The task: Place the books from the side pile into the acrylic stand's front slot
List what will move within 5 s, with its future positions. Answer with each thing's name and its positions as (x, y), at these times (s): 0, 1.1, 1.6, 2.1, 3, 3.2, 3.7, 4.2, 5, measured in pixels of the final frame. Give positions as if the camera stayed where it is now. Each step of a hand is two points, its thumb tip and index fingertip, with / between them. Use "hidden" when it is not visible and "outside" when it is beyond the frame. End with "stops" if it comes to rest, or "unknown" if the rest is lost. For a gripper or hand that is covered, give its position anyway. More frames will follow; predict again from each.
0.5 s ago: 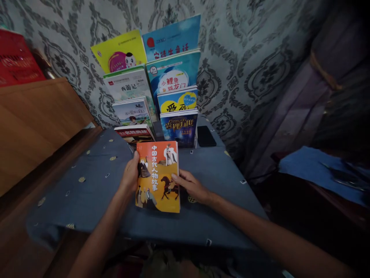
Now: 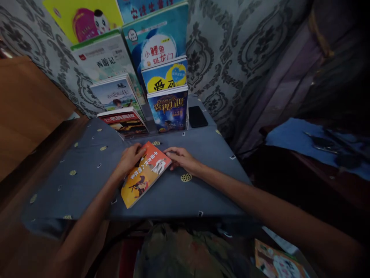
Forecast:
orange and yellow paperback book: (145, 173) (140, 167) (143, 170) (130, 165) (113, 155) (113, 152) (110, 121) (118, 117) (123, 118)
left hand: (147, 149)/(145, 152) (158, 171)/(155, 160) (136, 157)/(135, 155) (112, 144)/(123, 149) (99, 151)/(105, 154) (105, 152)/(105, 152) (102, 121)/(97, 123) (110, 116)/(104, 118) (114, 117)/(100, 107)
right hand: (163, 153)/(163, 153) (162, 160)/(163, 155) (159, 144)/(162, 142) (135, 145)/(138, 148) (127, 156)/(123, 152) (129, 152)/(126, 149) (130, 117)/(124, 117) (135, 115)/(127, 112) (138, 114)/(129, 94)

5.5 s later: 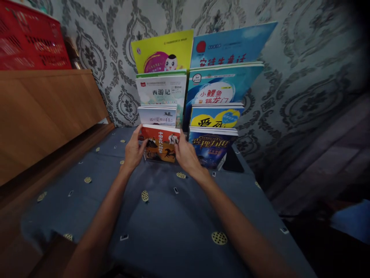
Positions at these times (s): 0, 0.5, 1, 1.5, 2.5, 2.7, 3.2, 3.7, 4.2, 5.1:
left hand: (147, 139)/(142, 124) (140, 137)/(140, 127) (142, 135)/(142, 125) (142, 133)/(140, 125) (143, 132)/(146, 131) (142, 132)/(145, 132) (143, 132)/(145, 131) (143, 132)/(146, 128) (143, 132)/(145, 128) (142, 135)/(146, 136)
right hand: (176, 145)/(179, 127) (170, 151)/(174, 139) (170, 148)/(173, 133) (169, 149)/(173, 133) (169, 156)/(172, 148) (169, 156)/(172, 151) (169, 154)/(170, 147) (171, 148)/(172, 134) (172, 150)/(172, 134) (172, 156)/(172, 153)

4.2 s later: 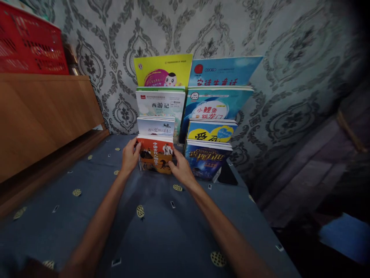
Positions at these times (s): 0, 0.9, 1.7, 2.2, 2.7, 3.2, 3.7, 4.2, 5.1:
left hand: (142, 143)/(144, 138) (141, 145)/(145, 146) (141, 144)/(143, 150) (141, 149)/(145, 144) (134, 149)/(142, 139) (138, 148)/(145, 138) (140, 147)/(145, 138) (141, 142)/(141, 133) (145, 141)/(136, 130)
right hand: (171, 161)/(170, 145) (170, 168)/(170, 164) (170, 170)/(170, 165) (168, 164)/(171, 155) (167, 158)/(172, 148) (166, 159)/(168, 148) (167, 159)/(170, 145) (171, 164)/(174, 149) (169, 165)/(177, 145)

